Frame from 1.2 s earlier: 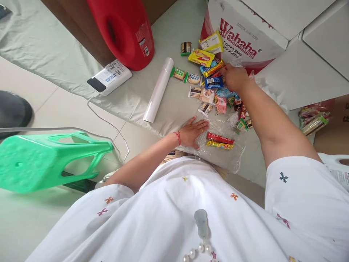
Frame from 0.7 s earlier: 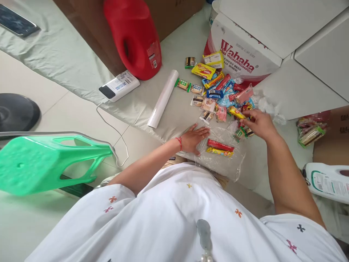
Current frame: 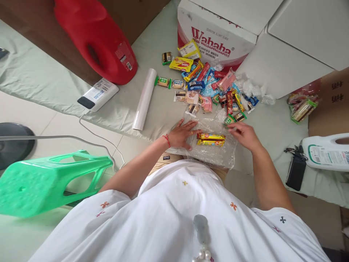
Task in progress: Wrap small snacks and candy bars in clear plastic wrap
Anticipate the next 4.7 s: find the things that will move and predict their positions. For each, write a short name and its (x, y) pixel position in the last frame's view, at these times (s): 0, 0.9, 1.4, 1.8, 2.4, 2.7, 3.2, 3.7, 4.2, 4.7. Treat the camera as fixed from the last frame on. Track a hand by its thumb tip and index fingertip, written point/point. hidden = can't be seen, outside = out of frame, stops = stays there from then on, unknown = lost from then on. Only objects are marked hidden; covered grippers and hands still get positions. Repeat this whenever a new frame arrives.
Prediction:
right hand: (229, 131)/(227, 129) (237, 146)/(238, 144) (242, 148)/(244, 149) (243, 146)/(246, 148) (235, 155)/(236, 158) (239, 161)/(241, 163) (238, 154)/(238, 155) (240, 155)/(240, 159) (237, 155)/(238, 157) (241, 153)/(241, 152)

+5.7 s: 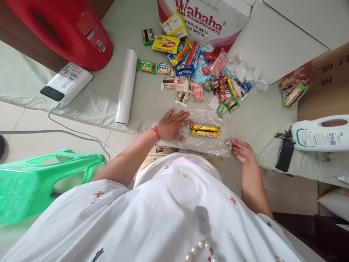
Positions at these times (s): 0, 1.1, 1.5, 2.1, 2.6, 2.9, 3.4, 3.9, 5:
right hand: (231, 141)/(231, 142) (232, 143)/(233, 141) (234, 144)/(234, 142) (235, 145)/(237, 146) (231, 148)/(234, 149) (229, 152)/(233, 153) (228, 123)/(235, 119) (230, 119)/(230, 113) (241, 99)/(244, 103)

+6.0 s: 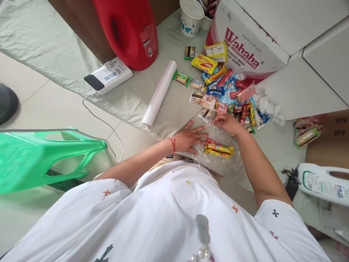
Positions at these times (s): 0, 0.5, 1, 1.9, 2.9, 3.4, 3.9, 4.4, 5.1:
yellow candy bar: (220, 148) (220, 148) (220, 148) (220, 148) (220, 148) (211, 146) (220, 144) stops
red candy bar: (225, 78) (225, 78) (225, 78) (225, 78) (225, 78) (225, 78) (225, 78) (223, 80) (221, 134)
left hand: (198, 152)/(207, 144) (198, 152)/(208, 143) (198, 152)/(208, 144) (197, 151)/(208, 143) (198, 151)/(207, 142) (198, 151)/(209, 136) stops
right hand: (210, 122)/(214, 125) (215, 130)/(218, 131) (214, 128)/(219, 129) (211, 117)/(212, 117) (237, 124)/(242, 125) (214, 154)/(213, 141) (222, 136)/(223, 129) (226, 72)/(227, 72) (224, 138)/(224, 135)

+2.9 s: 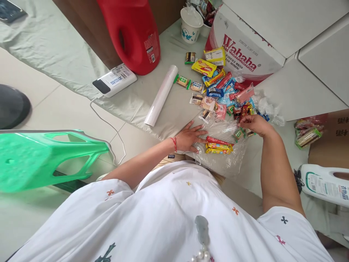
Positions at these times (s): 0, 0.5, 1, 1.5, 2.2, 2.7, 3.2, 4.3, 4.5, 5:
clear plastic wrap sheet: (221, 147) (219, 149) (219, 149) (219, 151) (219, 151) (219, 151) (219, 151) (218, 156) (219, 156) (219, 152)
yellow candy bar: (220, 146) (212, 146) (220, 145) stops
red candy bar: (219, 142) (212, 140) (213, 141) (212, 141) (212, 141) (212, 141) (212, 141) hidden hidden hidden
red candy bar: (224, 81) (224, 81) (224, 81) (222, 83) (222, 135) (217, 138) stops
left hand: (199, 151)/(208, 142) (199, 151)/(209, 136) (199, 152)/(208, 137) (199, 152)/(209, 138) (199, 152)/(208, 138) (196, 147)/(203, 135) (193, 143)/(196, 138) (196, 146)/(197, 150) (193, 148)/(205, 149) (193, 149)/(209, 150)
right hand: (237, 125)/(242, 126) (214, 154)/(213, 142) (222, 137)/(223, 129) (225, 75)/(226, 75) (225, 138)/(224, 136) (227, 129)/(226, 121) (230, 139)/(226, 135) (237, 166)/(237, 160) (215, 177)/(218, 168) (231, 154)/(225, 150)

